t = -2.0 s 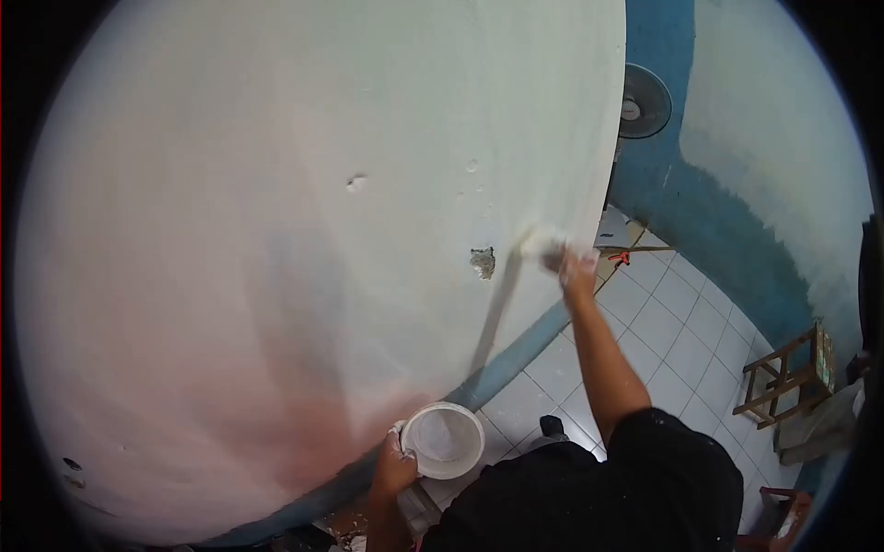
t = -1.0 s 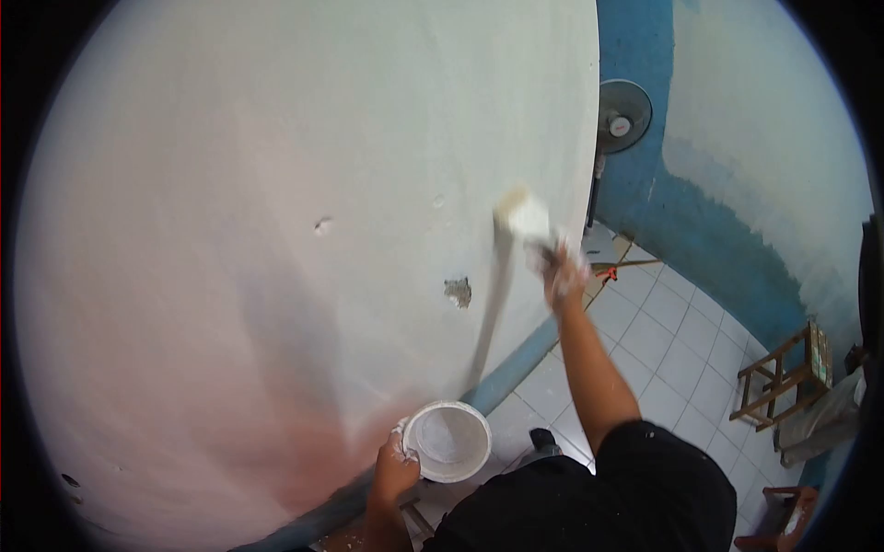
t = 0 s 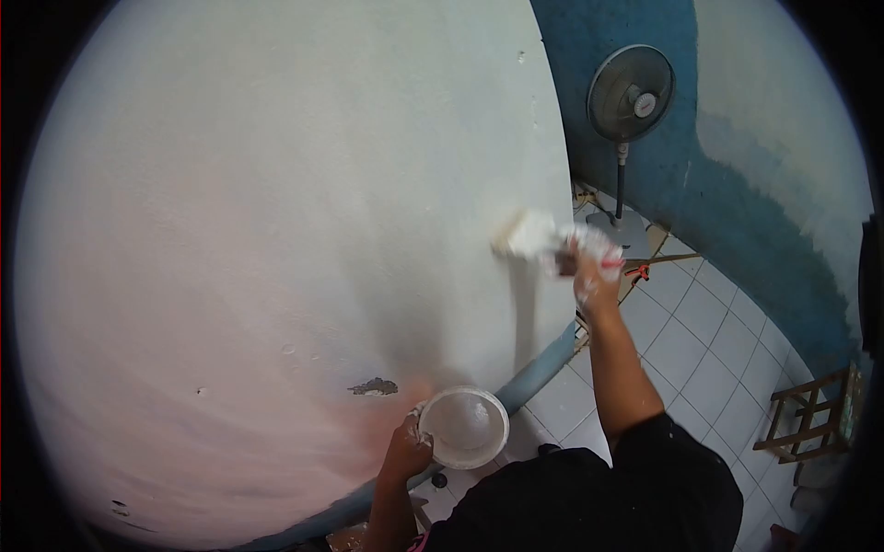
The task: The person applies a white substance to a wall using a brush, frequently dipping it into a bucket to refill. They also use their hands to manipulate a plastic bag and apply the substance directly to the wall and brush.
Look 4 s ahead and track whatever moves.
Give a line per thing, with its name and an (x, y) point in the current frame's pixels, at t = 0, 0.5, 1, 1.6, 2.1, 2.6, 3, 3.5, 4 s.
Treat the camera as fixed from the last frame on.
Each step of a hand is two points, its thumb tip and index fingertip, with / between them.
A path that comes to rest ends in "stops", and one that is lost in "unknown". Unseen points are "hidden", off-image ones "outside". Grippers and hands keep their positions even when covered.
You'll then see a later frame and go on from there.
white plastic paint bucket: (464, 428) (455, 423) (441, 413) (393, 444) (363, 476) (353, 489) (357, 481) (389, 450) (425, 418)
wide paintbrush with red-tipped handle: (551, 241) (549, 317) (525, 287) (456, 282) (314, 272) (209, 318) (364, 373) (389, 334) (312, 166)
left hand: (426, 433)/(424, 405) (418, 431)/(417, 404) (405, 421)/(402, 394) (363, 452)/(358, 426) (339, 479)/(333, 456) (331, 493)/(323, 470) (334, 487)/(327, 463) (359, 454)/(357, 435) (385, 428)/(380, 403)
right hand: (572, 241)/(566, 239) (550, 314)/(549, 313) (545, 297)/(543, 291) (481, 293)/(475, 288) (341, 302)/(340, 285) (222, 354)/(229, 315) (371, 371)/(372, 365) (403, 351)/(400, 345) (358, 191)/(317, 171)

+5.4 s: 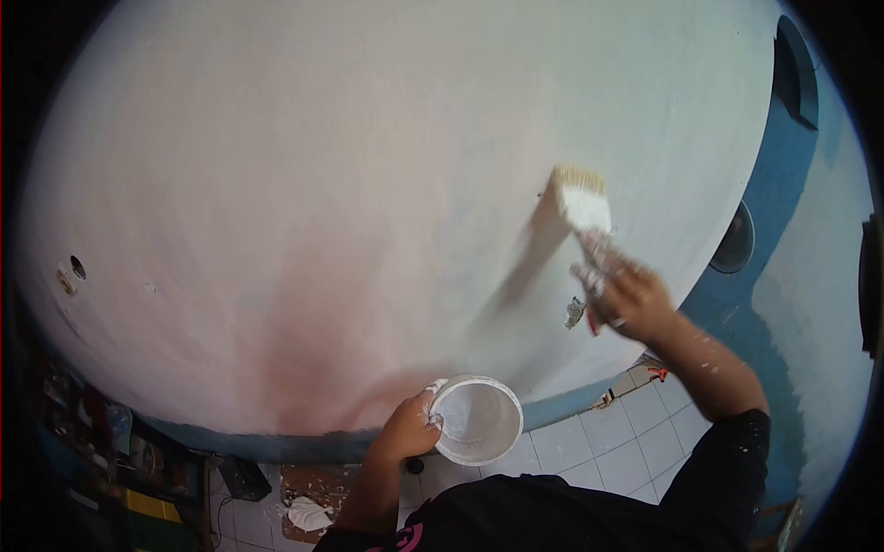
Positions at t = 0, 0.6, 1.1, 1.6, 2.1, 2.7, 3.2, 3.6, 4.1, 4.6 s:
white plastic paint bucket: (475, 420) (465, 495) (469, 473) (496, 440) (509, 446) (420, 481) (359, 484) (355, 480) (408, 483) (463, 465)
wide paintbrush with red-tipped handle: (590, 235) (799, 250) (661, 298) (596, 394) (511, 467) (423, 480) (350, 482) (346, 489) (405, 488) (561, 443)
left hand: (438, 417)/(443, 386) (425, 487)/(430, 456) (424, 462)/(432, 431) (460, 444)/(457, 427) (477, 455)/(473, 427) (409, 505)/(398, 481) (348, 508)/(338, 484) (337, 501)/(329, 470) (389, 504)/(378, 478) (449, 482)/(438, 462)
right hand: (594, 298)/(582, 266) (780, 290)/(789, 273) (673, 334)/(661, 320) (606, 406)/(602, 401) (523, 482)/(512, 472) (435, 497)/(423, 492) (352, 492)/(351, 487) (353, 505)/(351, 502) (402, 490)/(409, 488) (578, 445)/(571, 443)

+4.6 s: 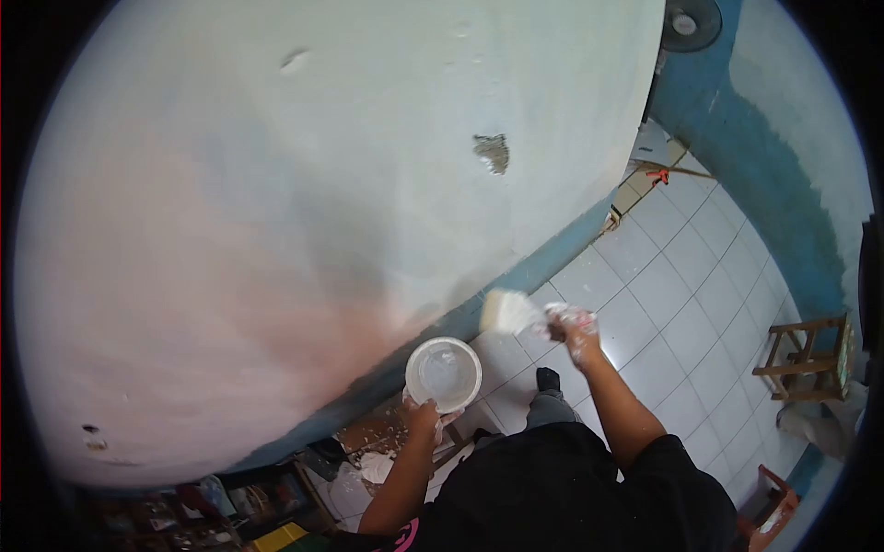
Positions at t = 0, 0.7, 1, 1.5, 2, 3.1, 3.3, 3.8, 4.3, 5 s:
white plastic paint bucket: (443, 375) (455, 355) (468, 342) (483, 341) (525, 308) (554, 289) (552, 290) (562, 286) (548, 306) (622, 225)
wide paintbrush with red-tipped handle: (533, 317) (566, 247) (601, 139) (598, 198) (612, 229) (626, 217) (643, 182) (649, 176) (635, 188) (655, 114)
left hand: (435, 401)/(418, 382) (438, 378)/(419, 359) (442, 365)/(427, 341) (458, 354)/(449, 334) (507, 320)/(495, 301) (543, 300)/(527, 281) (539, 303)/(523, 284) (540, 301)/(531, 280) (524, 322)/(508, 298) (600, 228)/(581, 207)
right hand: (553, 314)/(547, 312) (573, 241)/(572, 240) (629, 154)/(625, 150) (607, 198)/(604, 198) (617, 228)/(615, 230) (634, 219)/(631, 219) (651, 182)/(646, 183) (660, 175)/(658, 178) (643, 184)/(642, 183) (667, 113)/(666, 111)

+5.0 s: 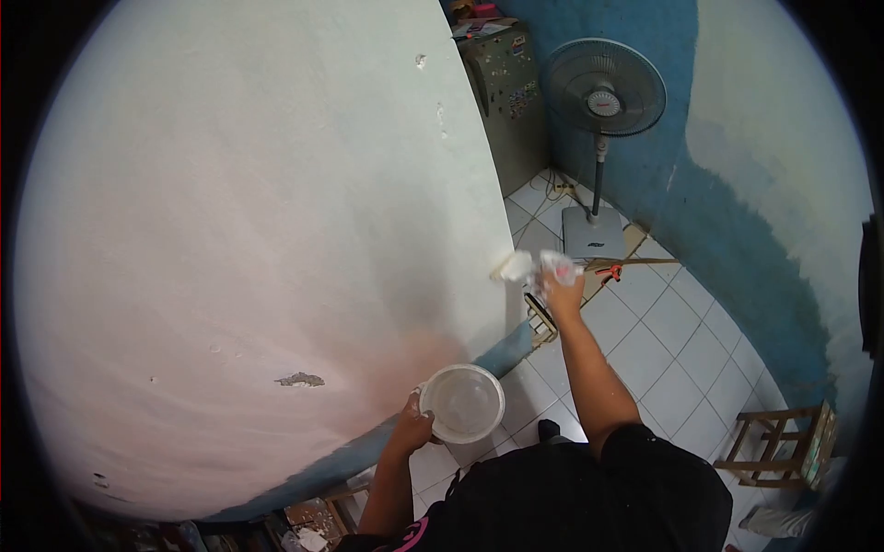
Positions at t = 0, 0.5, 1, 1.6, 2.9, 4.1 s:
white plastic paint bucket: (463, 404) (461, 397) (461, 396) (441, 401) (347, 452) (402, 425)
wide paintbrush with red-tipped handle: (532, 269) (539, 275) (533, 201) (515, 162) (147, 155) (164, 165)
left hand: (431, 412)/(424, 387) (432, 410)/(424, 386) (430, 410)/(419, 384) (407, 416)/(395, 389) (320, 455)/(315, 426) (368, 440)/(353, 413)
right hand: (548, 265)/(550, 260) (552, 267)/(552, 261) (558, 217)/(557, 205) (553, 187)/(550, 172) (191, 201)/(185, 204) (204, 193)/(158, 191)

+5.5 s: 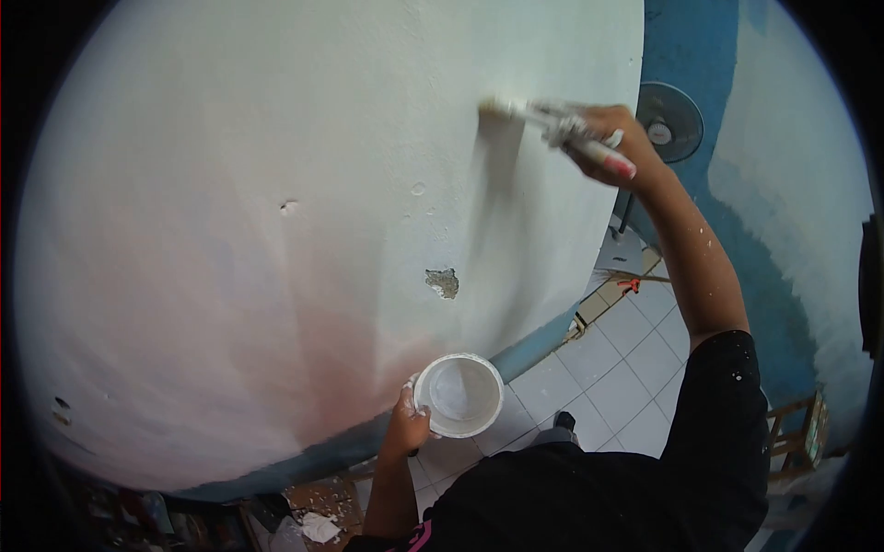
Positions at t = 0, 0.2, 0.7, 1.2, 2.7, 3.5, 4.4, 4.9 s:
white plastic paint bucket: (459, 395) (459, 402) (462, 396) (473, 383) (410, 421) (469, 403) (472, 385) (431, 404)
wide paintbrush with red-tipped handle: (547, 127) (532, 217) (572, 155) (540, 268) (538, 274) (569, 309) (576, 237) (518, 314)
left hand: (423, 404)/(418, 374) (429, 414)/(419, 384) (432, 410)/(425, 384) (444, 398)/(439, 376) (381, 425)/(383, 404) (437, 406)/(433, 381) (448, 401)/(434, 373) (404, 419)/(396, 394)
right hand: (561, 153)/(554, 146) (540, 249)/(533, 242) (563, 206)/(558, 192) (545, 288)/(544, 283) (549, 277)/(551, 281) (571, 301)/(573, 301) (587, 240)/(585, 236) (522, 311)/(524, 307)

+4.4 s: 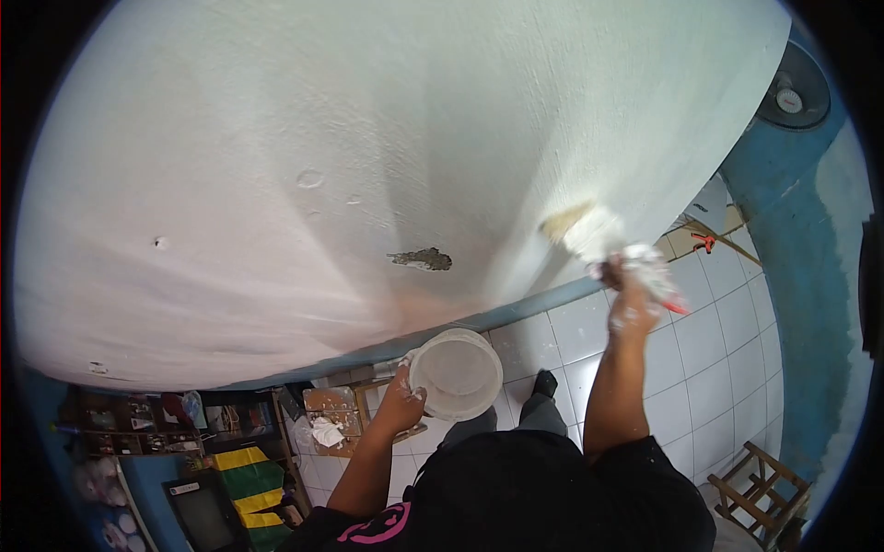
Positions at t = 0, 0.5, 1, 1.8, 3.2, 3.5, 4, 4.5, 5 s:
white plastic paint bucket: (454, 375) (425, 368) (415, 369) (437, 371) (484, 338) (480, 341) (493, 339) (515, 330) (515, 312)
wide paintbrush with red-tipped handle: (613, 253) (546, 283) (546, 243) (556, 272) (578, 250) (607, 207) (641, 207) (614, 252) (617, 254)
left hand: (424, 389)/(418, 355) (396, 378)/(394, 350) (389, 377)/(389, 358) (408, 376)/(408, 347) (454, 349)/(450, 324) (449, 353)/(447, 328) (462, 352)/(461, 326) (485, 338)/(484, 313) (478, 321)/(481, 286)
right hand: (627, 264)/(628, 254) (550, 282)/(555, 276) (554, 249)/(555, 237) (564, 262)/(565, 259) (574, 251)/(571, 251) (604, 222)/(596, 217) (639, 208)/(633, 205) (608, 249)/(607, 249) (619, 250)/(614, 249)

